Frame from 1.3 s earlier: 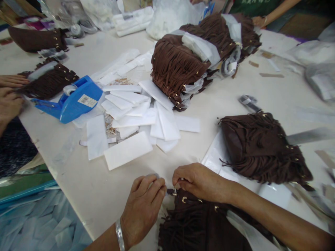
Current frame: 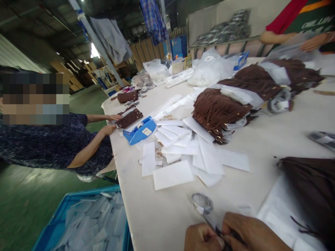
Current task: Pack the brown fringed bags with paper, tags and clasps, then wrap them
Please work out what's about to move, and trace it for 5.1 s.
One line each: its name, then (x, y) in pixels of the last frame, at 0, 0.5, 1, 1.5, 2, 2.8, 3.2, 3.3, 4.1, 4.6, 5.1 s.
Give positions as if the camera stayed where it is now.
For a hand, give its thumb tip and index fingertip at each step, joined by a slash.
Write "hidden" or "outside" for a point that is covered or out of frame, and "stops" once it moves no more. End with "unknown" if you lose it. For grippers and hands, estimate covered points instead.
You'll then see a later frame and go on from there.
hang tag with white string: hidden hidden (206, 235) (217, 217) (216, 216) (217, 219) (220, 222) (220, 221) (227, 226) (220, 221) (183, 208)

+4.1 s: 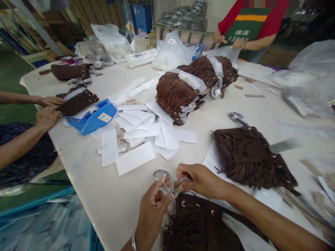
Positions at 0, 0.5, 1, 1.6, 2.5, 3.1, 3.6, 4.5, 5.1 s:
brown fringed bag: (203, 227) (203, 227) (202, 234) (212, 235) (217, 242) (226, 245) outside outside outside
hang tag with white string: (181, 184) (176, 182) (148, 183) (149, 199) stops
small wrapped strap coil: (161, 176) (161, 176) (161, 176) (159, 179) (187, 179) (194, 186) (204, 208) hidden hidden
left hand: (173, 193)/(167, 178) (177, 189)/(174, 171) (149, 182)/(150, 180) (178, 205)/(186, 192) (190, 246)/outside (184, 214)/(190, 206) (195, 210)/(198, 215) (210, 234)/(210, 231) (210, 228)/(217, 223)
right hand: (181, 186)/(180, 181) (177, 189)/(174, 186) (185, 206)/(183, 193) (161, 179)/(158, 170) (187, 174)/(181, 171) (202, 187)/(193, 180) (216, 218)/(210, 211) (229, 235)/(227, 244) (248, 232)/(240, 227)

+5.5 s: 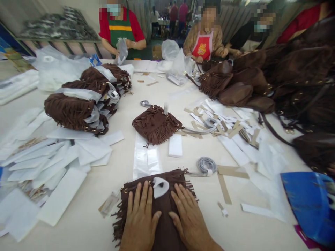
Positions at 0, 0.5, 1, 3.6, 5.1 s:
brown fringed bag: (157, 209) (161, 205) (161, 192) (157, 188) (153, 224)
left hand: (156, 210)/(154, 191) (152, 211)/(155, 195) (162, 169)/(163, 170) (147, 187)/(146, 172) (145, 211)/(149, 193)
right hand: (174, 212)/(172, 194) (207, 173)/(209, 165) (207, 158)/(210, 155) (161, 183)/(156, 166) (158, 208)/(151, 198)

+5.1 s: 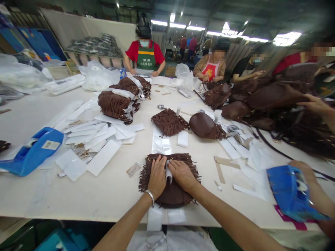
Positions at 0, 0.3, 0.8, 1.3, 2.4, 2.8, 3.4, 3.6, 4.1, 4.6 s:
brown fringed bag: (169, 179) (170, 179) (169, 181) (173, 185) (170, 182) (168, 180) (174, 181) (172, 179) stops
white wrapping paper sheet: (258, 152) (258, 152) (258, 152) (258, 152) (256, 157) (260, 156) (160, 236) (169, 211) (166, 208) (158, 214)
left hand: (164, 170)/(167, 159) (166, 171)/(170, 164) (169, 171)/(172, 164) (169, 182)/(177, 171) unknown
right hand: (172, 170)/(168, 165) (174, 174)/(168, 165) (172, 175)/(169, 172) (173, 189)/(175, 171) (256, 156)/(263, 159) (263, 151)/(263, 154) (176, 236)/(170, 222) (176, 211)/(175, 202) (178, 206)/(175, 202) (174, 220)/(169, 207)

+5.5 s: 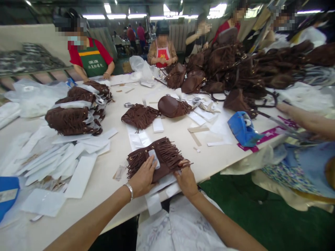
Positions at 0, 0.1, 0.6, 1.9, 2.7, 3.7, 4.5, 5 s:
white wrapping paper sheet: (165, 184) (167, 184) (171, 182) (168, 176) stops
left hand: (158, 184)/(158, 162) (160, 187)/(158, 162) (161, 191)/(159, 162) (162, 184)/(162, 163) (163, 187)/(159, 163) (164, 191)/(160, 163) (165, 185)/(160, 160) unknown
right hand: (178, 171)/(179, 165) (180, 171)/(180, 164) (182, 170)/(185, 165) (186, 165)/(183, 158) (159, 166)/(152, 156) (176, 191)/(172, 190) (179, 205)/(178, 204) (182, 207)/(182, 209)

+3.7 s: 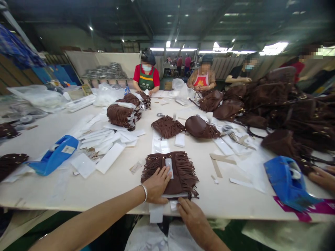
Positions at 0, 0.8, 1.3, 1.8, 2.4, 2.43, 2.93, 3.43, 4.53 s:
brown fringed bag: (170, 174) (171, 170) hidden hidden (170, 167) stops
right hand: (181, 211)/(177, 207) (180, 227)/(179, 225) (183, 229)/(182, 232) (186, 226)/(188, 222) (183, 222)/(178, 219) (182, 221)/(178, 220) (184, 210)/(181, 212) (183, 224)/(175, 220) (180, 223)/(182, 226)

